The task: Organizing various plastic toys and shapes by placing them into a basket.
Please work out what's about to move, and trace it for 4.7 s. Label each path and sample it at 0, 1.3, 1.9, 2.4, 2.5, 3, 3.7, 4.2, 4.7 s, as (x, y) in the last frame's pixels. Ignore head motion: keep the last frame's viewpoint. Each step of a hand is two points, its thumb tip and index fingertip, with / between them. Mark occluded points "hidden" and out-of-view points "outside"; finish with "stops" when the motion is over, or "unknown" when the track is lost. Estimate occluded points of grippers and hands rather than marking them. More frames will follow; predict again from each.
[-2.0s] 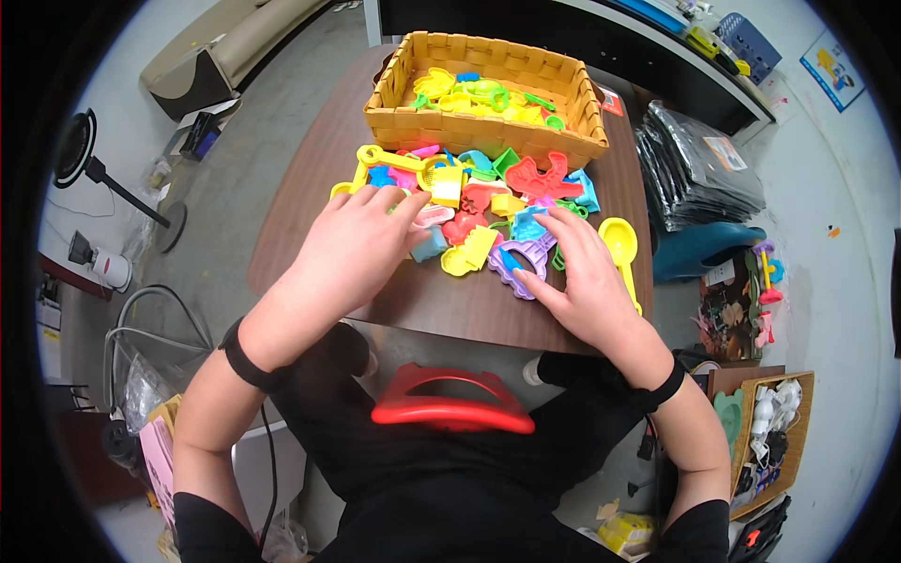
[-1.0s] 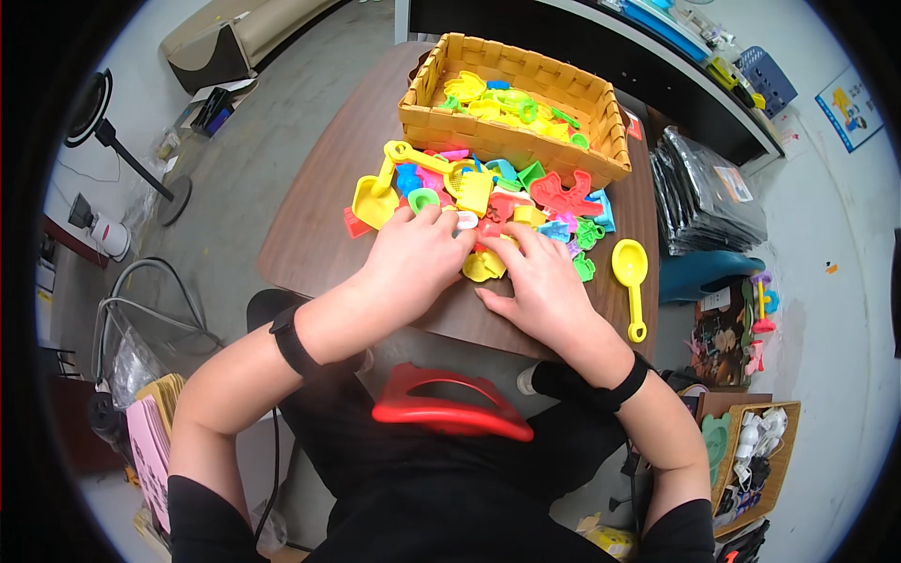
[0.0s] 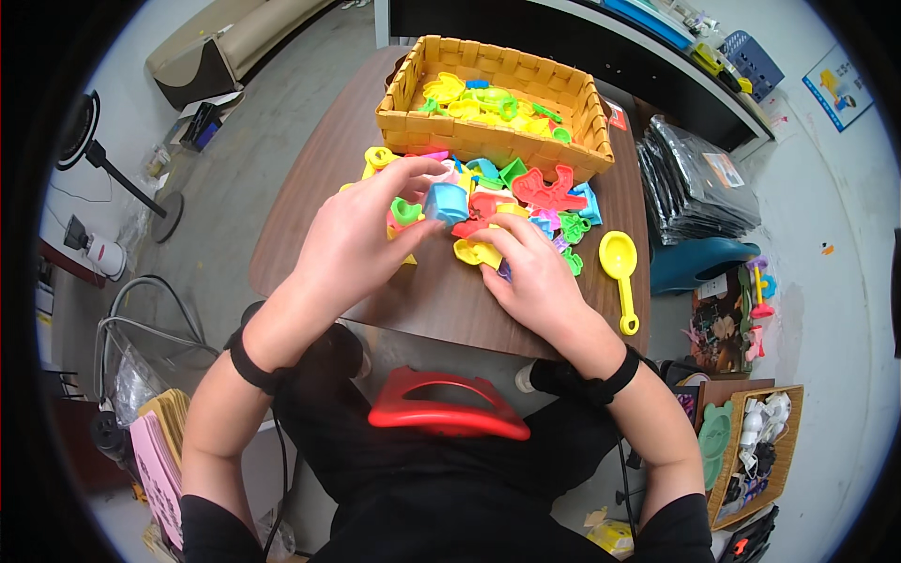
light blue cup mold: (446, 204) (471, 79) (452, 112) stops
small pale pink scoop: (443, 172) (477, 43) (484, 40) (529, 93) stops
yellow shaped sand mold: (477, 252) (594, 118) (577, 106) hidden hidden hidden hidden hidden hidden
left hand: (405, 256)/(412, 208) (424, 138)/(432, 94) (444, 96)/(450, 61) (311, 182)/(320, 135) (299, 231)/(305, 175) (370, 260)/(369, 185) (418, 270)/(423, 219) (396, 261)/(401, 210) (375, 302)/(392, 252)
right hand: (470, 223)/(497, 201) (559, 136)/(582, 125) (556, 115)/(569, 106) (572, 197)/(578, 180) (566, 228)/(573, 208) (520, 290)/(519, 269) (527, 305)/(524, 288) (522, 304)/(537, 258) unknown

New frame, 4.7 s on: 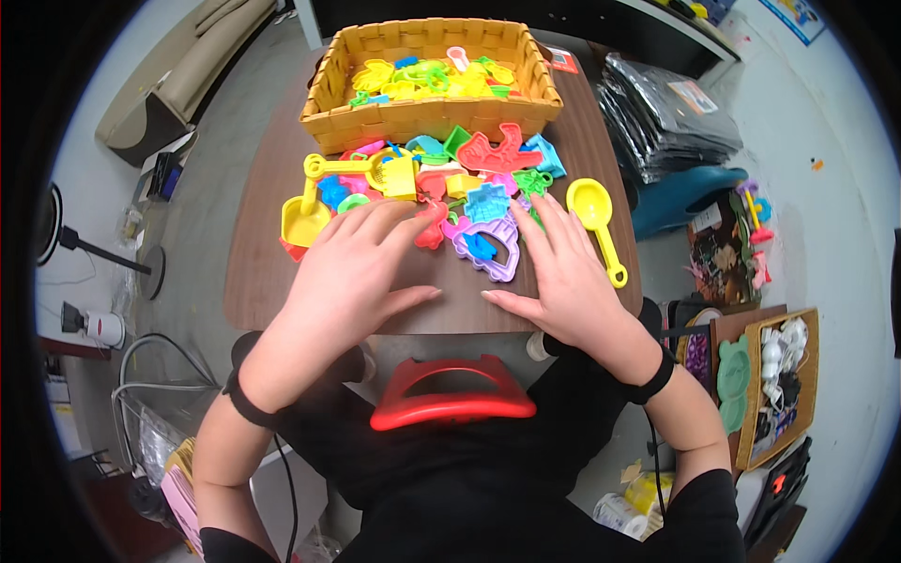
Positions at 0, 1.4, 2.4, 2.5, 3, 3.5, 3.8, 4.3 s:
coral red animal mold: (432, 228) (401, 226) (358, 89) (353, 80) (376, 104) stops
light blue castle mold: (487, 203) hidden hidden hidden hidden (435, 73) stops
flat dark blue mold: (480, 246) (480, 246) (480, 246) (480, 246) (480, 246) (480, 246) (480, 246) (507, 223)
yellow boat-shaped mold: (337, 270) (337, 270) (337, 270) (337, 270) (337, 270) (337, 270) (337, 270) (398, 245)
left hand: (367, 302)/(372, 249) (373, 244)/(383, 190) (328, 122)/(337, 70) (327, 112)/(332, 61) (315, 124)/(304, 91) (324, 177)/(322, 147) (362, 238)/(354, 205) (415, 246)/(411, 218)

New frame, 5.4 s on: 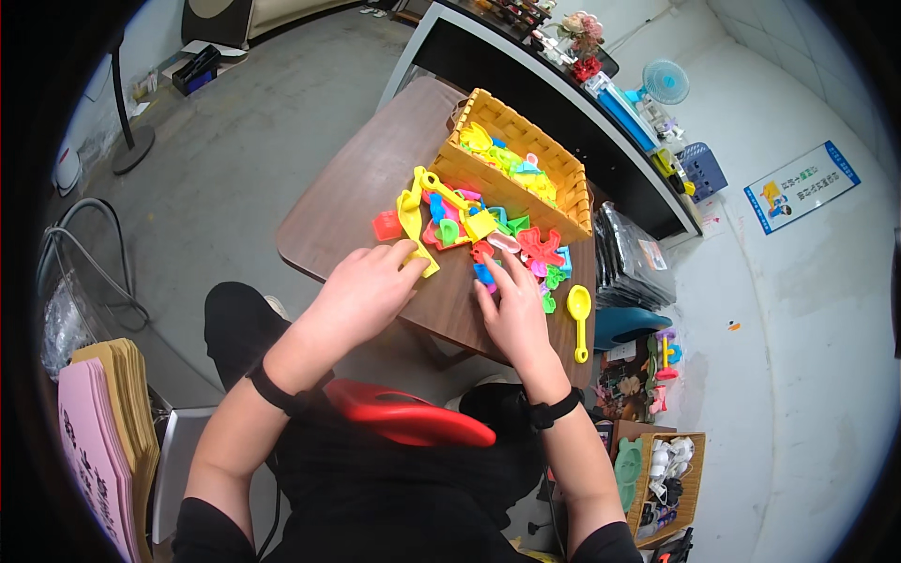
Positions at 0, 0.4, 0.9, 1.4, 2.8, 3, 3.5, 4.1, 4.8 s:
flat dark blue mold: (484, 274) (492, 271) (507, 266) (456, 263) (417, 291) (419, 290) (502, 165) (508, 178) (508, 178)
dark blue animal mold: (436, 208) (436, 208) (436, 208) (436, 208) (352, 197) (358, 181) (435, 127) (478, 158) (478, 158)
green teapot-shaped cutter: (543, 305) (543, 305) (543, 305) (543, 305) (543, 305) (543, 305) (543, 305) (543, 305) (564, 292)
left hand: (389, 292)/(399, 264) (399, 298)/(410, 264) (384, 309)/(393, 277) (339, 316)/(347, 280) (297, 187)/(323, 173) (305, 178)/(319, 159) (395, 123)/(409, 98) (348, 217)/(367, 200) (377, 276)/(396, 256)
right hand: (458, 283)/(469, 256) (467, 273)/(508, 247) (493, 273)/(503, 270) (470, 264)/(477, 247) (427, 311)/(433, 300) (435, 308)/(441, 298) (475, 164)/(481, 160) (508, 304)/(513, 296) (517, 287)/(523, 278)

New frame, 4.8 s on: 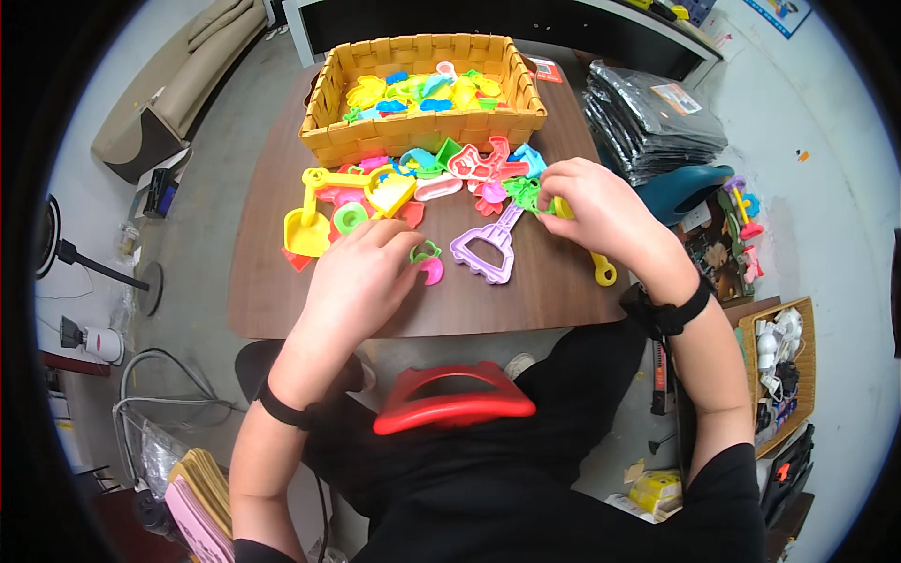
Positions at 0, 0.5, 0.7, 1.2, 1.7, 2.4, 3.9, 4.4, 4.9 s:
green teapot-shaped cutter: (546, 205) (517, 197) (502, 193) (483, 200) (492, 180) (519, 127) hidden hidden hidden
green outline cutter: (425, 252) (433, 254) (425, 254) (430, 258) (425, 260) (400, 201) (435, 248) (424, 255) (397, 188)
round coral red mold: (489, 207) (489, 207) (489, 207) (491, 201) (493, 197) (492, 154) (448, 221) (449, 226) (475, 180)
large red sand mold: (487, 163) (487, 163) (487, 163) (471, 162) (468, 167) (481, 180) stops
left hand: (387, 264)/(394, 235) (395, 278)/(405, 246) (396, 269)/(407, 243) (403, 275)/(411, 246) (409, 271)/(414, 244) (372, 238)/(376, 213) (413, 244)/(411, 211) (412, 256)/(404, 220) (371, 225)/(362, 188)
right hand: (542, 199)/(544, 186) (505, 194)/(509, 181) (489, 189)/(494, 177) (464, 184)/(469, 172) (477, 181)/(484, 168) (489, 166)/(496, 155) unknown

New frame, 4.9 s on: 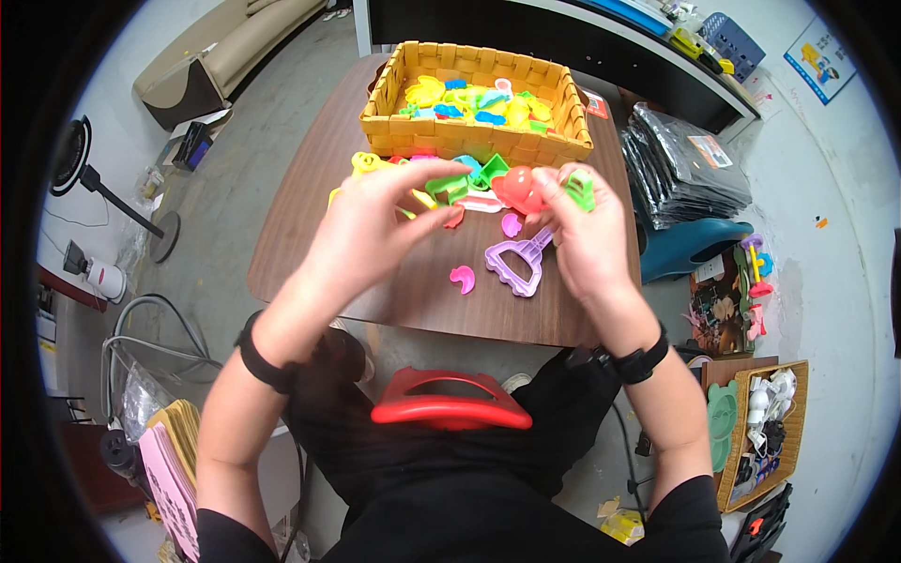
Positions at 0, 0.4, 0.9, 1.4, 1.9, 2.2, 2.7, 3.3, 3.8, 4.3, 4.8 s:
green teapot-shaped cutter: hidden hidden (609, 121) (566, 161) (515, 211) (503, 158) (467, 104) hidden hidden hidden hidden
green outline cutter: (448, 186) (419, 82) hidden hidden hidden hidden hidden hidden hidden hidden hidden
round coral red mold: (507, 200) (528, 174) (550, 147) hidden hidden hidden hidden hidden hidden hidden hidden
yellow boat-shaped mold: hidden (375, 254) (375, 254) (375, 254) (365, 242) (367, 178) (420, 121) (468, 79) stops
left hand: (403, 220)/(401, 183) (388, 120)/(387, 92) (397, 111)/(396, 79) (343, 220)/(338, 190) (342, 260)/(342, 243) (339, 187)/(326, 164) (377, 129)/(379, 93) (333, 207)/(335, 170) (324, 191)/(330, 175) (349, 98)/(345, 70) (406, 266)/(411, 236)

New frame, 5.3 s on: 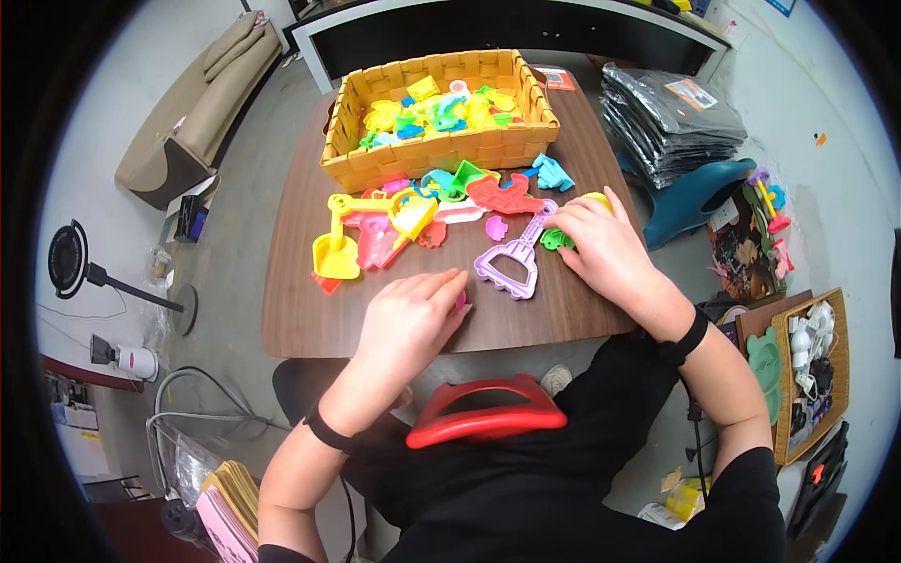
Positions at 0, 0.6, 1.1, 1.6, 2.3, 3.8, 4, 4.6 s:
pink crescent mold: (462, 298) (449, 285) (437, 369) (381, 400) hidden hidden hidden (285, 398)
green sand mold: (556, 239) (554, 227) (645, 352) (747, 330) hidden hidden (598, 338) (712, 332)
small green clover-shaped piece: hidden (594, 349) (584, 349) (575, 350) hidden (504, 364) (537, 327) (656, 306)
left hand: (459, 308)/(459, 279) (444, 274)/(445, 240) (406, 393)/(418, 363) (340, 406)/(343, 379) (287, 298)/(268, 297) (187, 217)/(174, 235) (214, 239)/(196, 251) (249, 392)/(245, 385)
right hand: (535, 177)/(529, 171) (525, 206)/(518, 198) (627, 337)/(616, 329) (700, 332)/(689, 325) (560, 349)/(561, 348) (527, 351)/(530, 353) (567, 317)/(568, 315) (642, 326)/(646, 316)

